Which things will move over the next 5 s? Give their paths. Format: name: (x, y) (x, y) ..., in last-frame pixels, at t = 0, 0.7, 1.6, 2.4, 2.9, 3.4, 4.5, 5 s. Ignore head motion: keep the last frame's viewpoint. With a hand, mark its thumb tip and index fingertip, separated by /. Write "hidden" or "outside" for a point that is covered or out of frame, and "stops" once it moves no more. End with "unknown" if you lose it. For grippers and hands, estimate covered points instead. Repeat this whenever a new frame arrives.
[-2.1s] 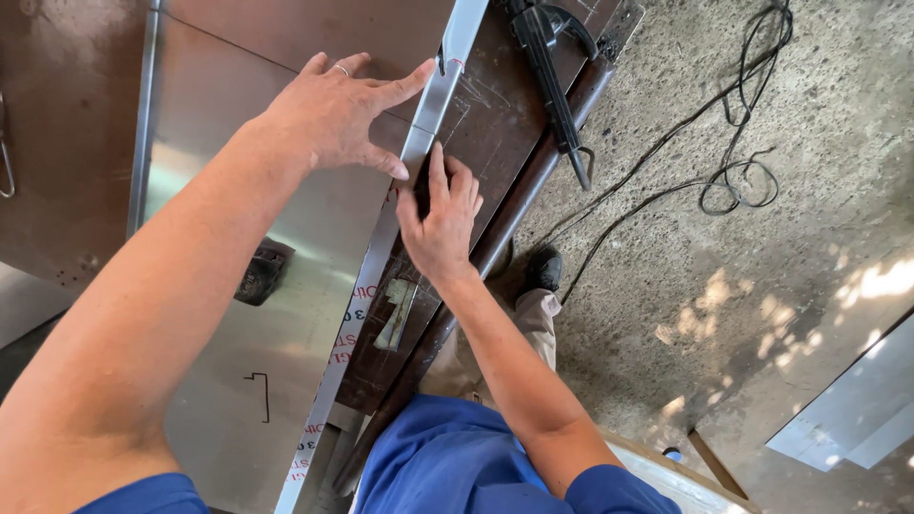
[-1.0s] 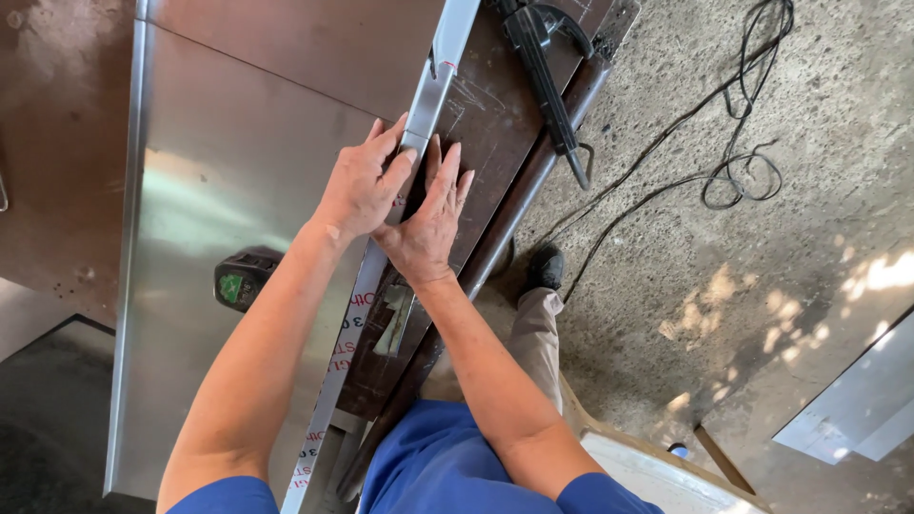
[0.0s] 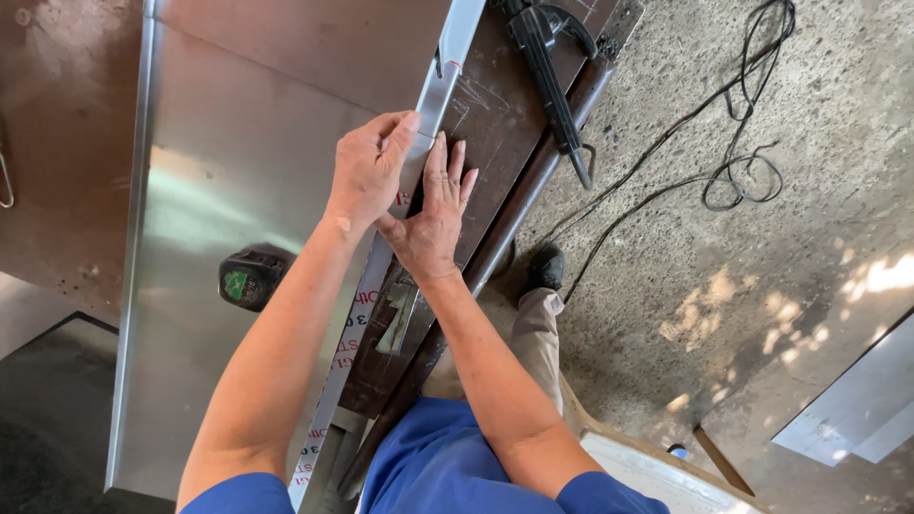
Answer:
left hand: (414, 123)/(415, 117) (415, 125)/(404, 138) (430, 86)/(412, 100) (409, 171)/(424, 95) stops
right hand: (359, 206)/(442, 139) (381, 189)/(439, 136) (374, 194)/(443, 135) (380, 194)/(445, 135) (372, 203)/(443, 142) (433, 199)/(438, 136) (421, 212)/(440, 141) (437, 204)/(439, 131)

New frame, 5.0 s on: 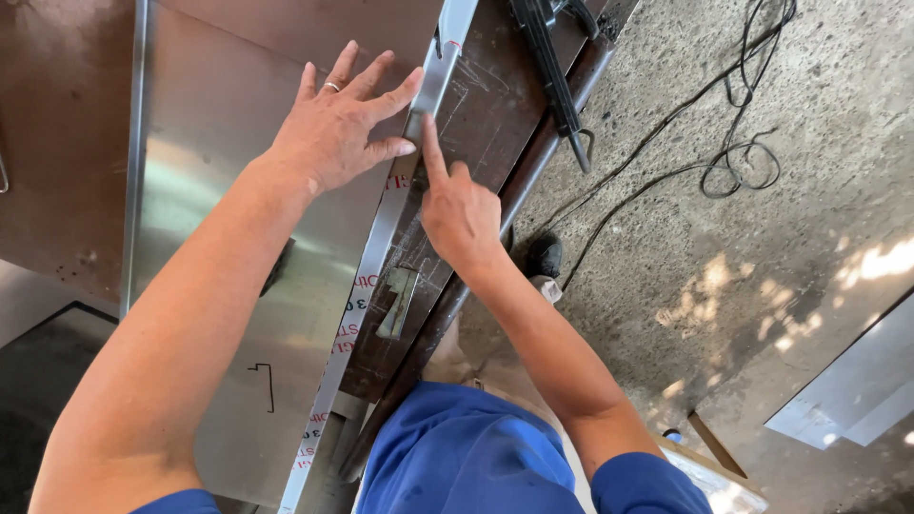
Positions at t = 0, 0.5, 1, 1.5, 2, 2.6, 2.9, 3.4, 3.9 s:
black welding electrode holder with rod: (538, 37) (538, 37) (531, 31) (585, 215) (537, 308) (537, 295) stops
right hand: (435, 189)/(437, 113) (442, 188)/(435, 115) (513, 99)/(558, 65) (559, 242)/(589, 225) (535, 330)/(547, 314) (525, 313)/(537, 300) stops

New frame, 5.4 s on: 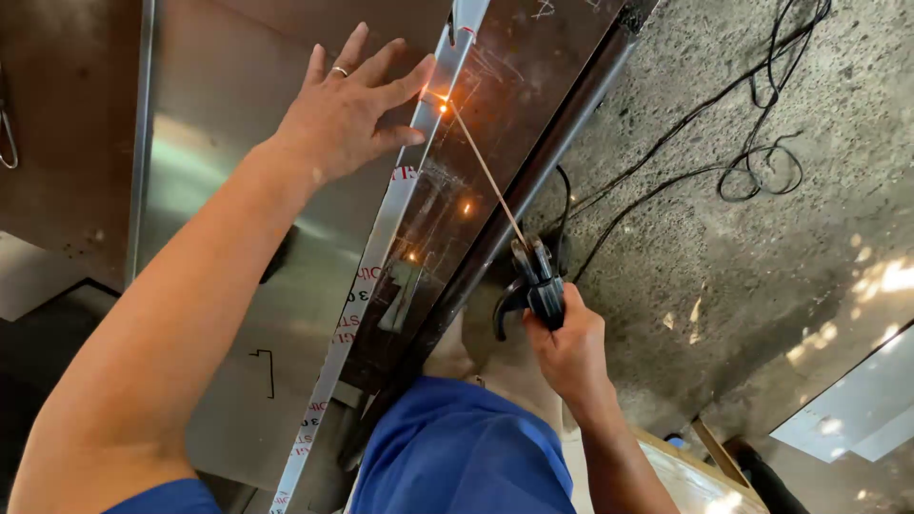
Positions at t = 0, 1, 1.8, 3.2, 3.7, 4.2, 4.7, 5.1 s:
black welding electrode holder with rod: (544, 294) (539, 291) (540, 293) (552, 302) (565, 306) (571, 290) (566, 274) (581, 233)
left hand: (418, 143)/(428, 72) (414, 142)/(426, 71) (420, 144)/(431, 65) (416, 146)/(429, 65) (412, 149)/(424, 65) (406, 143)/(404, 62) (404, 125)/(409, 89) (396, 119)/(396, 88)
right hand: (530, 309)/(540, 305) (527, 310)/(537, 307) (528, 309)/(538, 305) (537, 313)/(550, 314) (547, 315)/(560, 318) (547, 298)/(563, 302) (541, 280)/(562, 292) (552, 243)/(573, 253)

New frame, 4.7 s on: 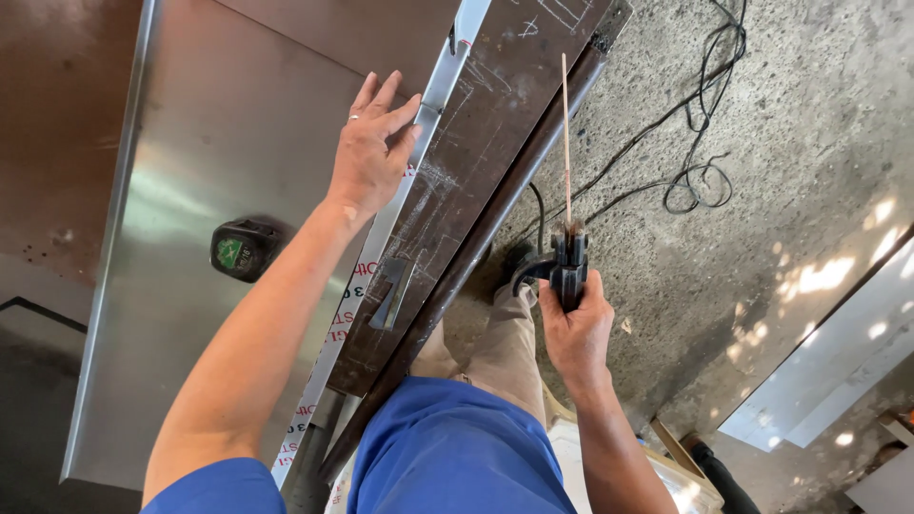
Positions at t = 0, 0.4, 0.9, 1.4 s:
black welding electrode holder with rod: (568, 274) (585, 235) (582, 10) outside
left hand: (418, 133)/(424, 100) (410, 127)/(410, 98) (398, 183)/(385, 154) (435, 184)/(396, 153)
right hand: (545, 280)/(565, 291) (559, 245)/(577, 254) (551, 53)/(588, 38) (537, 34)/(579, 7)

